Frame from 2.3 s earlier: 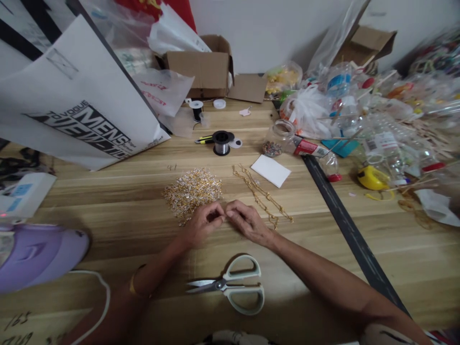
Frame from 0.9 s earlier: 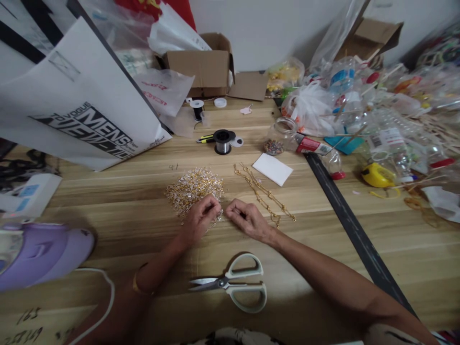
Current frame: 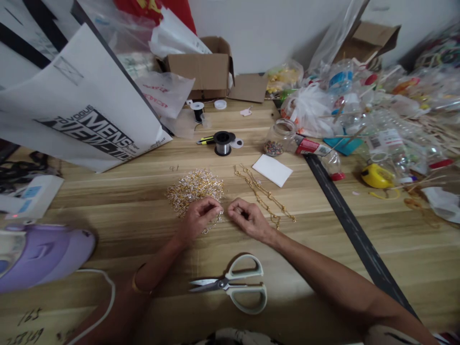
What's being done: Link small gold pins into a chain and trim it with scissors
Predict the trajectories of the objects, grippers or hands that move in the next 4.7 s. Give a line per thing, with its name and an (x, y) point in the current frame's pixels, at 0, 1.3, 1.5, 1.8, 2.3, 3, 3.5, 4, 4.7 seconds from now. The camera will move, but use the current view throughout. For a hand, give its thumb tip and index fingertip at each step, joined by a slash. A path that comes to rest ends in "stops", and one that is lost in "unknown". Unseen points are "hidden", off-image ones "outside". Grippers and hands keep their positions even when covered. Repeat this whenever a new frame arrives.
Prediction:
right hand: (229, 213)/(231, 217) (230, 212)/(232, 217) (230, 212)/(232, 217) (230, 212)/(233, 216) (231, 212)/(234, 217) (238, 201)/(232, 194) (237, 209)/(232, 197) (226, 221)/(222, 209) (229, 216)/(225, 208)

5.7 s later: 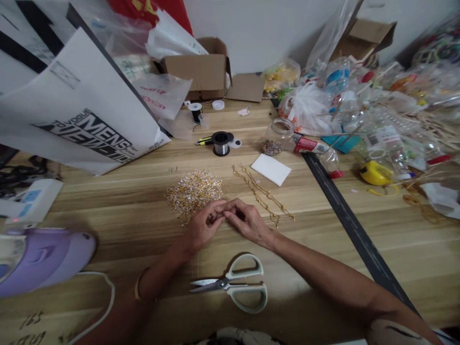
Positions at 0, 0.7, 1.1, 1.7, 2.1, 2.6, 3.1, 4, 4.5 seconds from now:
white-handled scissors: (231, 283) (231, 283) (231, 283) (231, 283) (231, 283) (230, 282) (276, 292) (250, 249) (247, 242)
short thin chain of beaded gold pins: (223, 215) (226, 215) (225, 217) (223, 221) (216, 224) (217, 223) (218, 222) stops
left hand: (224, 217)/(225, 203) (226, 217)/(228, 217) (226, 218)/(226, 222) (224, 223)/(223, 225) (223, 221)/(220, 224) (222, 220)/(220, 220) (224, 221)/(222, 222) stops
right hand: (226, 214)/(225, 213) (228, 211)/(231, 216) (227, 213)/(230, 218) (225, 215)/(229, 219) (237, 236)/(235, 228) (249, 296)/(223, 273) (290, 341)/(254, 275) (243, 277)/(244, 248) (246, 260)/(241, 236)

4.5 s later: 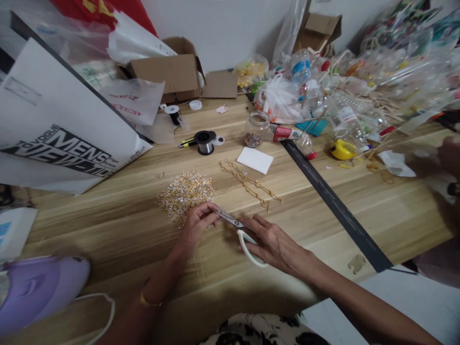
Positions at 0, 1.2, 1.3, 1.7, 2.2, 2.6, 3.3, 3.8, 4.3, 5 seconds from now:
white-handled scissors: (243, 231) (245, 234) (245, 233) (250, 232) (250, 231) (248, 233) (243, 228) (244, 221) (244, 215) (247, 219)
short thin chain of beaded gold pins: (215, 215) (216, 216) (216, 216) (217, 216) (215, 216) (215, 216) (214, 216) (214, 215) (211, 214) (210, 207)
left hand: (220, 215)/(220, 216) (224, 217)/(222, 219) (224, 217)/(222, 219) (225, 216)/(224, 219) (221, 214)/(221, 215) (220, 214)/(221, 215) (223, 216)/(223, 216) (220, 211)/(219, 212) (215, 205)/(214, 211) (211, 202)/(208, 195)
right hand: (244, 246)/(237, 226) (246, 245)/(235, 229) (246, 244)/(237, 230) (249, 243)/(242, 234) (249, 243)/(243, 233) (248, 249)/(240, 233) (245, 240)/(237, 225) (245, 232)/(240, 222) (241, 226)/(237, 215) (245, 234)/(241, 221)

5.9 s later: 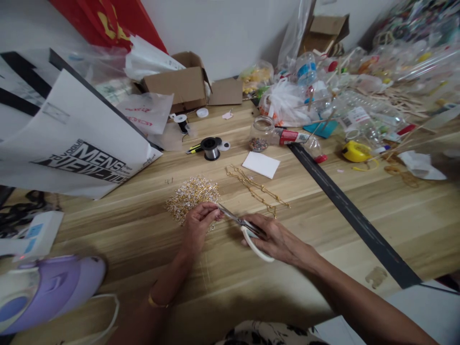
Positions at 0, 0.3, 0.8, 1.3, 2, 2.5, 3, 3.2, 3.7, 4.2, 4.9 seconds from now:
white-handled scissors: (246, 226) (246, 226) (247, 226) (253, 243) (248, 252) stops
short thin chain of beaded gold pins: (216, 215) (216, 214) (216, 215) (209, 214) (211, 217) (209, 216) (208, 216) (210, 219) (211, 224) (214, 223) (227, 224)
left hand: (220, 211)/(218, 209) (222, 212)/(219, 210) (222, 213)/(220, 210) (209, 206)/(208, 200) (213, 213)/(215, 208) (208, 211)/(213, 210) (206, 210)/(208, 213) (209, 212)/(212, 215) (218, 220)/(222, 220) (219, 214)/(221, 212) (217, 230)/(216, 236)
right hand: (245, 241)/(243, 232) (245, 240)/(242, 232) (247, 240)/(242, 232) (257, 252)/(245, 241) (212, 225)/(211, 216) (214, 217)/(218, 219) (217, 217)/(221, 220) (220, 224)/(222, 226) (216, 226)/(214, 216) (220, 222)/(221, 221) (238, 211)/(241, 214)

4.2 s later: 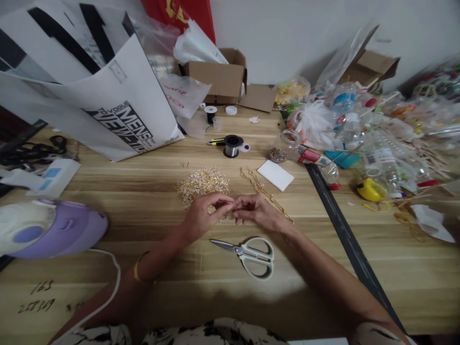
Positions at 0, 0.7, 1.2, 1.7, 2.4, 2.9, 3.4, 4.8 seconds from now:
short thin chain of beaded gold pins: (230, 213) (238, 220) (225, 223) (221, 224) (219, 226) (214, 225) stops
left hand: (231, 207)/(233, 206) (221, 222)/(218, 228) (207, 224)/(206, 231) (198, 226)/(202, 222) (195, 228)/(193, 234) (186, 225)/(185, 230) (180, 221)/(179, 226) (179, 203)/(180, 204)
right hand: (231, 215)/(230, 214) (248, 210)/(249, 214) (246, 220)/(240, 222) (247, 218)/(244, 223) (249, 219)/(248, 222) (242, 223)/(246, 226) (239, 223)/(242, 225) (240, 224)/(242, 225)

